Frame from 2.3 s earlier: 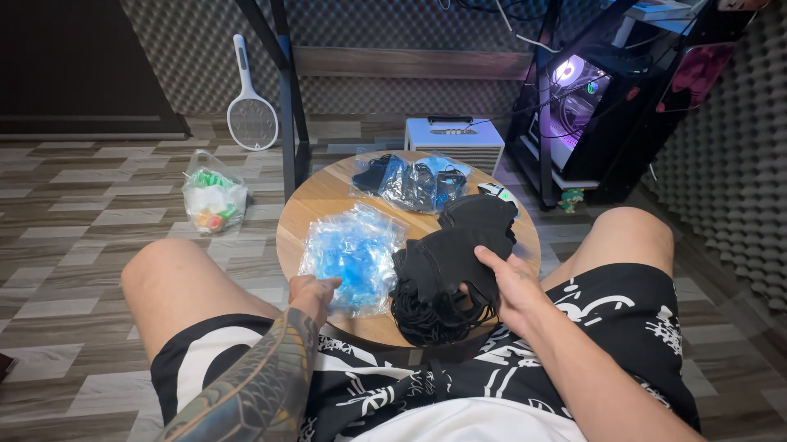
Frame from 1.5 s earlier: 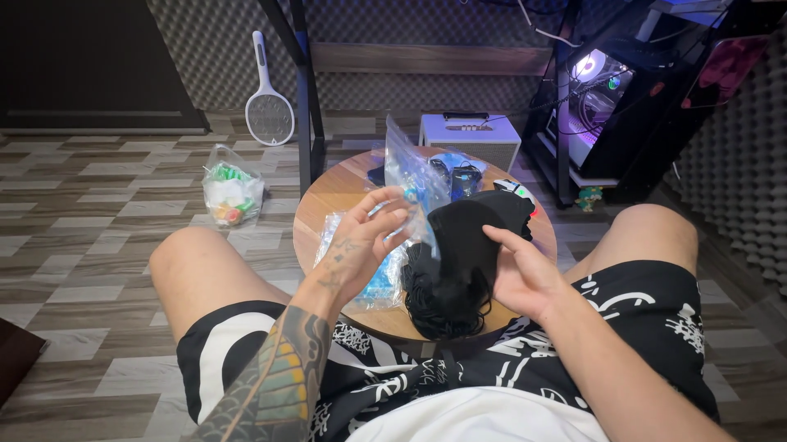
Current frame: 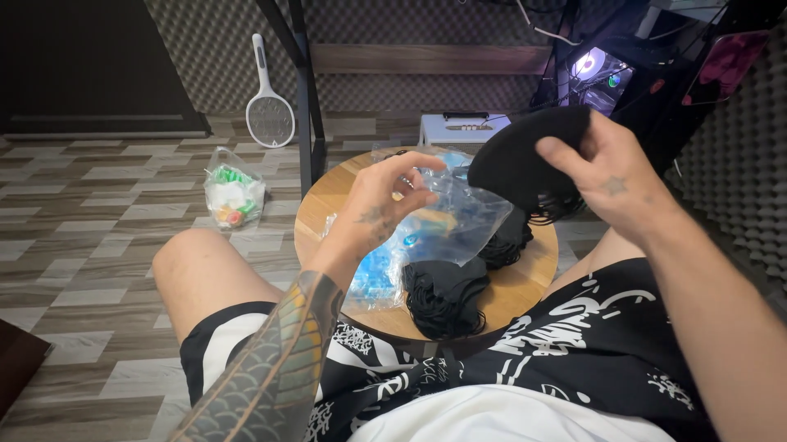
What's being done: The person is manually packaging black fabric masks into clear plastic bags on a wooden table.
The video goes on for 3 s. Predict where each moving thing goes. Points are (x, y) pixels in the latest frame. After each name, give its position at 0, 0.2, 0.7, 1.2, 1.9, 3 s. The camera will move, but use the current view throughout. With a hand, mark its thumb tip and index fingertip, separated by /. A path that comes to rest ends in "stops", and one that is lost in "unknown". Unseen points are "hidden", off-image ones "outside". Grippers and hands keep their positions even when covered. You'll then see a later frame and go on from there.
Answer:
clear plastic bag with blue print: (453, 219) (449, 228) (458, 253) (460, 252) (458, 220) (483, 147)
small stack of black masks: (529, 162) (520, 170) (517, 200) (479, 236) (475, 226) (488, 176)
left hand: (435, 197)/(444, 175) (436, 195)/(450, 173) (478, 212)/(483, 164) (486, 216)/(499, 169) (448, 201)/(431, 195) (467, 162)/(454, 150)
right hand: (540, 143)/(536, 128) (521, 154)/(516, 152) (498, 192)/(480, 189) (493, 224)/(515, 236) (498, 222)/(484, 216) (555, 216)/(511, 224)

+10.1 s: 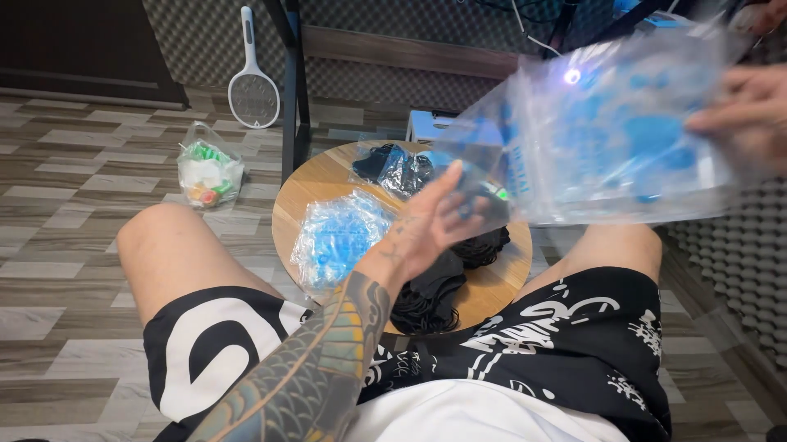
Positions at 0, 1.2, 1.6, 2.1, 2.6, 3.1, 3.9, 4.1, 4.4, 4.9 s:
stack of clear bags with blue print: (615, 133) (402, 175) (340, 207) (346, 243) stops
left hand: (457, 168)/(476, 171) (318, 188)/(378, 202) (319, 211)/(277, 197) (316, 248)/(271, 214) (352, 230)/(334, 210) (355, 248)/(351, 234) (354, 251)/(350, 240) (354, 251)/(350, 240) (354, 251)/(349, 241) (471, 184)/(456, 182)
right hand: (687, 126)/(682, 108) (469, 206)/(468, 190) (482, 249)/(482, 233) (564, 199)/(560, 177) unknown

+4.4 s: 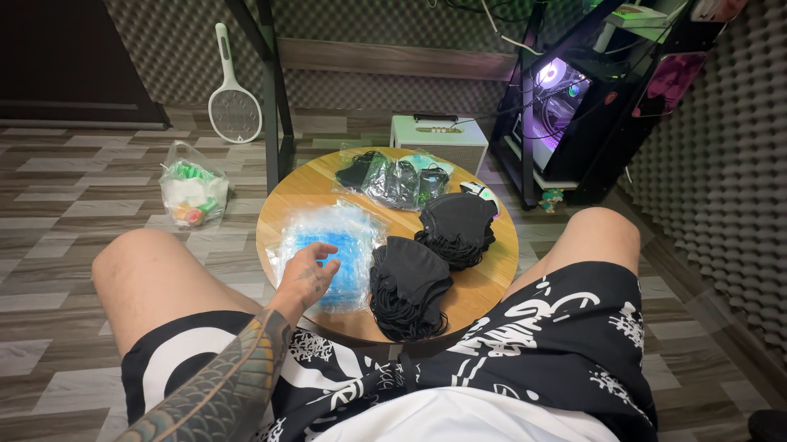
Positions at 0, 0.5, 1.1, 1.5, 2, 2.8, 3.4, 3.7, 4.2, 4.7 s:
thick stack of black masks: hidden hidden (479, 316) (511, 313) (506, 309) (439, 332) (390, 296) (393, 298) (398, 314) (398, 314)
small bunch of black fabric masks: hidden hidden hidden hidden hidden hidden hidden hidden (415, 262) (387, 255)
left hand: (338, 263)/(334, 252) (440, 194)/(429, 190) (466, 220)/(456, 207) (498, 214)/(445, 216) (512, 234)/(450, 202) (438, 232)/(386, 229) (362, 278)/(354, 264) (363, 280)/(362, 272) (370, 280)/(371, 273) (396, 252)/(385, 256)

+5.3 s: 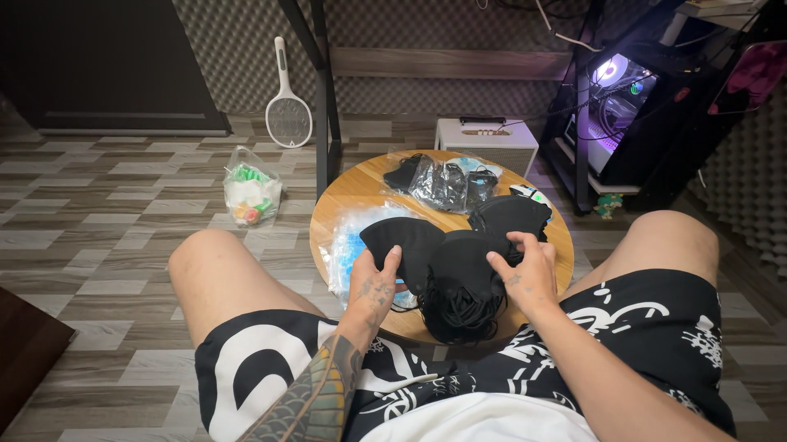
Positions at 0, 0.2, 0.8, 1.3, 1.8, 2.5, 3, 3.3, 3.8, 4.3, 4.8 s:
small bunch of black fabric masks: (403, 247) (404, 247) (407, 250) (406, 250) (402, 247) (431, 251) (412, 248) (407, 251) (408, 251) (404, 247) (432, 255)
black fabric mask: (467, 255) (467, 255) (470, 256) (474, 247) (504, 212) (440, 252) hidden hidden hidden hidden hidden
black fabric mask: hidden hidden hidden hidden hidden hidden hidden (469, 256) (470, 258) (446, 250) (440, 258)
left hand: (397, 246)/(392, 248) (398, 246)/(396, 250) (403, 248)/(401, 250) (402, 247)/(401, 251) (393, 244)/(396, 256) (420, 249)/(430, 253) (406, 247)/(410, 256) (402, 248)/(404, 255) (400, 249)/(400, 255) (398, 246)/(399, 255) (433, 254)/(438, 265)
right hand: (492, 257)/(510, 240) (490, 263)/(510, 244) (495, 264)/(511, 249) (507, 253)/(516, 251) (534, 231)/(538, 229) (469, 251)/(465, 254) (502, 245)/(507, 244) (491, 261)/(506, 247) (501, 251)/(507, 249) (486, 239)/(489, 236) (472, 247)/(471, 242)

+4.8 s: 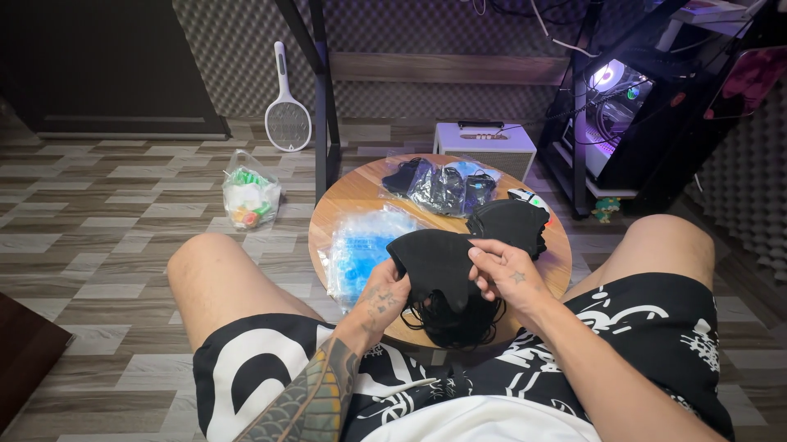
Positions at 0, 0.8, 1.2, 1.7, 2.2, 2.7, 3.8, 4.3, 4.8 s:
small bunch of black fabric masks: (430, 259) (439, 265) (409, 248) (408, 250) (400, 247) (426, 252) (431, 256) (397, 246) (398, 248)
black fabric mask: hidden hidden (470, 262) (472, 261) (492, 234) (434, 254) hidden hidden hidden
left hand: (431, 258)/(436, 268) (442, 270)/(441, 274) (408, 256)/(409, 262) (406, 256)/(406, 261) (397, 254)/(398, 259) (433, 257)/(428, 265) (424, 254)/(427, 264) (387, 250)/(393, 258) (389, 250)/(395, 256)
right hand: (469, 251)/(469, 245) (473, 246)/(463, 253) (482, 265)/(498, 248) (492, 268)/(508, 256) (522, 238)/(530, 236) (468, 246)/(471, 240) (472, 243)/(463, 247) (483, 272)/(501, 255) (499, 265)/(508, 263)

